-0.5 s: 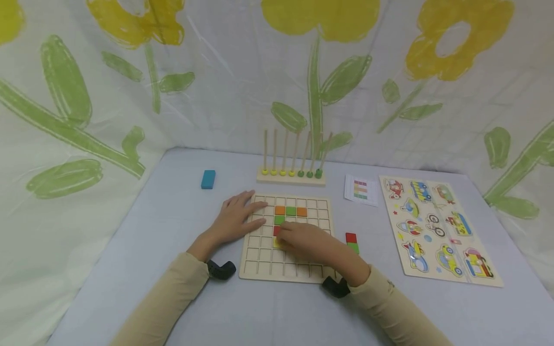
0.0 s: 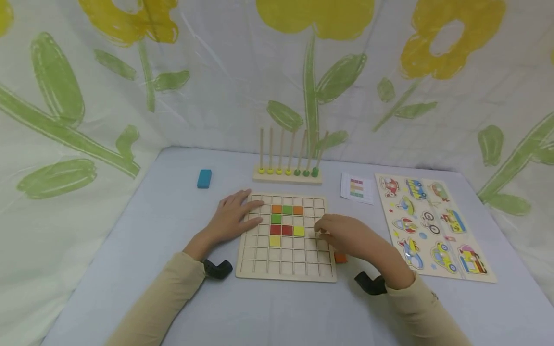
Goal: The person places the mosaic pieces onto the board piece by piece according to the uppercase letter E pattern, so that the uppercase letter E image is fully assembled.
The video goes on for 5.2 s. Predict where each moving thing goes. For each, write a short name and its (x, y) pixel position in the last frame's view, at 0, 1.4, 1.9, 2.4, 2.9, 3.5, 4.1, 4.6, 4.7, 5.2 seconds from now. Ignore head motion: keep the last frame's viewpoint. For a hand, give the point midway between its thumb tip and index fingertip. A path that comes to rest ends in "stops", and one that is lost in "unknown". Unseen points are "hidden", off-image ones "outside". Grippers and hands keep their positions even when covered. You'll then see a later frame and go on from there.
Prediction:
red square mosaic tile: hidden (345, 229) (316, 231) (288, 244) (276, 253) stops
right hand: (314, 237) (342, 233) (314, 238) (287, 249) (274, 258) (272, 259) (284, 249) (343, 241) stops

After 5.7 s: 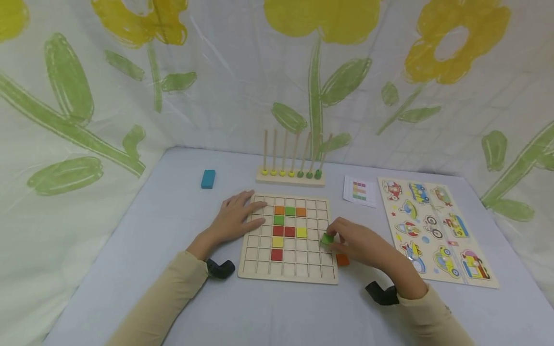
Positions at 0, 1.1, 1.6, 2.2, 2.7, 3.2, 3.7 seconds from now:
green square mosaic tile: (326, 240) (289, 255) stops
orange square mosaic tile: (343, 259) (343, 259) (343, 259) (343, 259) (341, 255) (332, 248) (303, 257)
right hand: (324, 245) (286, 260) (286, 260) (333, 250) (339, 258) (330, 250) (301, 260)

